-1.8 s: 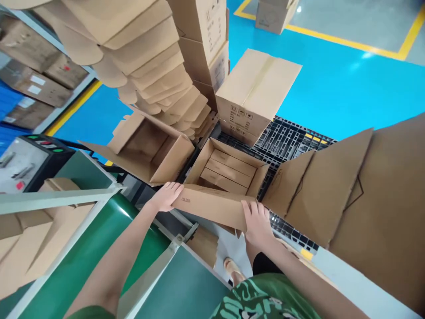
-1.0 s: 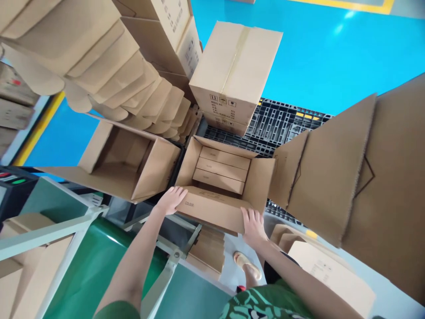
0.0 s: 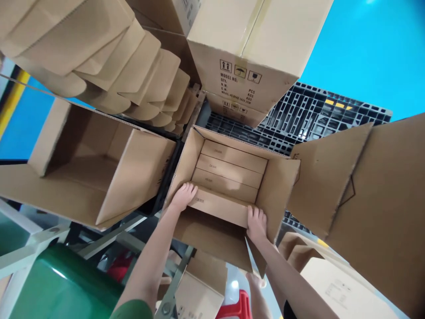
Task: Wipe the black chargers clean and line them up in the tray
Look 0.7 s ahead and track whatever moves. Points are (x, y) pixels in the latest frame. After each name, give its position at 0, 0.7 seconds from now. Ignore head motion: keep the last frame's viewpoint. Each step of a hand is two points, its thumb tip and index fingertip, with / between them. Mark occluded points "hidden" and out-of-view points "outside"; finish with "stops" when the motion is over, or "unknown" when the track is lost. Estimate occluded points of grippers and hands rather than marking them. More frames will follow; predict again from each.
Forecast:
left hand: (193, 200)/(195, 190) (204, 198)/(201, 189)
right hand: (243, 220)/(247, 210) (233, 215)/(236, 205)

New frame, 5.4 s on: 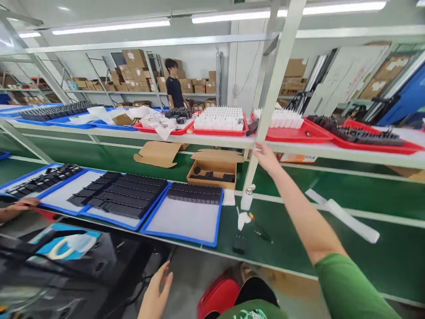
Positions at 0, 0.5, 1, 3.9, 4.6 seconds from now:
black phone: (253, 127) (250, 120) (242, 111) hidden hidden
right hand: (251, 149)/(254, 146) (242, 124)/(250, 122) (244, 121)/(249, 114) (244, 248)/(241, 233) (251, 263)/(254, 247)

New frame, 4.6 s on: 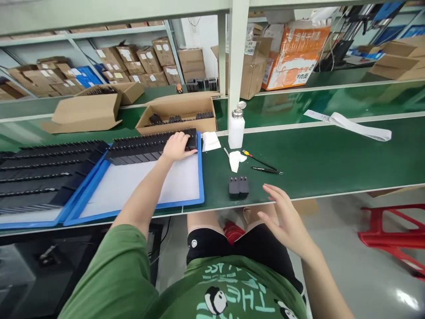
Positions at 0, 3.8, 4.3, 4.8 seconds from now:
open cardboard box with hinged lid: hidden outside (376, 210) (332, 170)
left hand: (197, 150)/(192, 139) (421, 238)/(421, 207) (355, 227)/(346, 222) (316, 180)/(314, 176)

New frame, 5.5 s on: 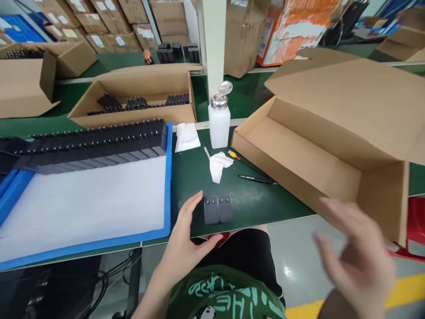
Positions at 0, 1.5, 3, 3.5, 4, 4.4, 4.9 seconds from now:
pair of black chargers: (218, 209) (216, 206) hidden (268, 116) stops
row of four black chargers: hidden hidden hidden (147, 148) (147, 148) (147, 147) (136, 147)
left hand: (215, 229)/(203, 195) (209, 228)/(193, 189) (148, 247)/(120, 222) (125, 237)/(123, 219) (128, 173)/(114, 152) (142, 151)/(139, 139) (144, 153)/(134, 141)
right hand: (311, 227)/(326, 201) (199, 234)/(223, 190) unknown

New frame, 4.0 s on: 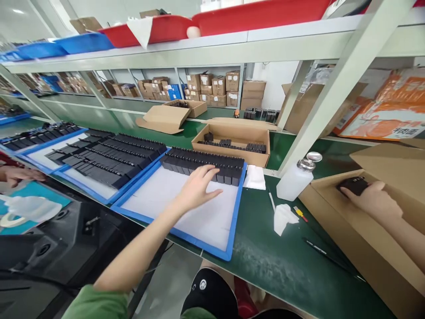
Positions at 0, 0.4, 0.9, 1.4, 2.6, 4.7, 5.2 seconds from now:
row of four black chargers: (226, 175) (227, 173) (225, 172) (281, 276) (280, 279) (282, 274) (280, 273)
crumpled white wiping cloth: (284, 217) (284, 217) (284, 217) (284, 217) (292, 214) (263, 269) (273, 269)
left hand: (219, 190)/(219, 173) (224, 175)/(224, 166) (229, 179)/(225, 168) (278, 292)/(276, 253) (263, 287)/(263, 240) (253, 266)/(260, 248) (267, 272)/(267, 252)
right hand: (345, 181)/(369, 184) (239, 189)/(245, 174) (225, 179)/(229, 169) (289, 307)/(292, 259) (286, 211)/(285, 212) (272, 290)/(260, 267) (287, 313)/(273, 264)

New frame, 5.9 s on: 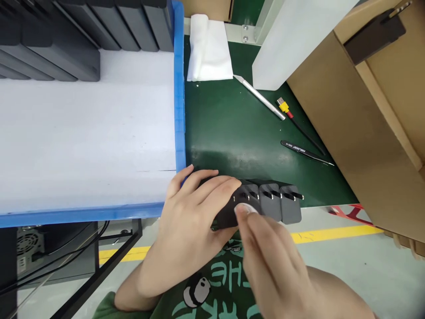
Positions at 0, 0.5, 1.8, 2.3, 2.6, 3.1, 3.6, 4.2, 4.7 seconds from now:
row of four black chargers: (259, 203) (256, 205) (258, 202) (256, 198) (255, 197) (267, 200) (268, 199) (269, 199) (276, 196)
crumpled white wiping cloth: (245, 208) (322, 200) (282, 174) (295, 199) (286, 202) (276, 218) (262, 222) (298, 215) (291, 220)
left hand: (228, 205)/(238, 187) (234, 223)/(240, 202) (255, 223)/(264, 224) (251, 220)/(262, 223) (251, 221)/(262, 225) (269, 210)/(276, 187) (259, 206)/(272, 189) (270, 211)/(275, 186) (280, 202)/(289, 180)
right hand: (243, 238)/(225, 225) (320, 207)/(281, 198) (284, 175)/(270, 196) (328, 260)/(295, 240) (305, 237)/(280, 220) (290, 248)/(280, 225) (283, 254)/(268, 236) (302, 231)/(310, 217) (297, 241)/(292, 222)

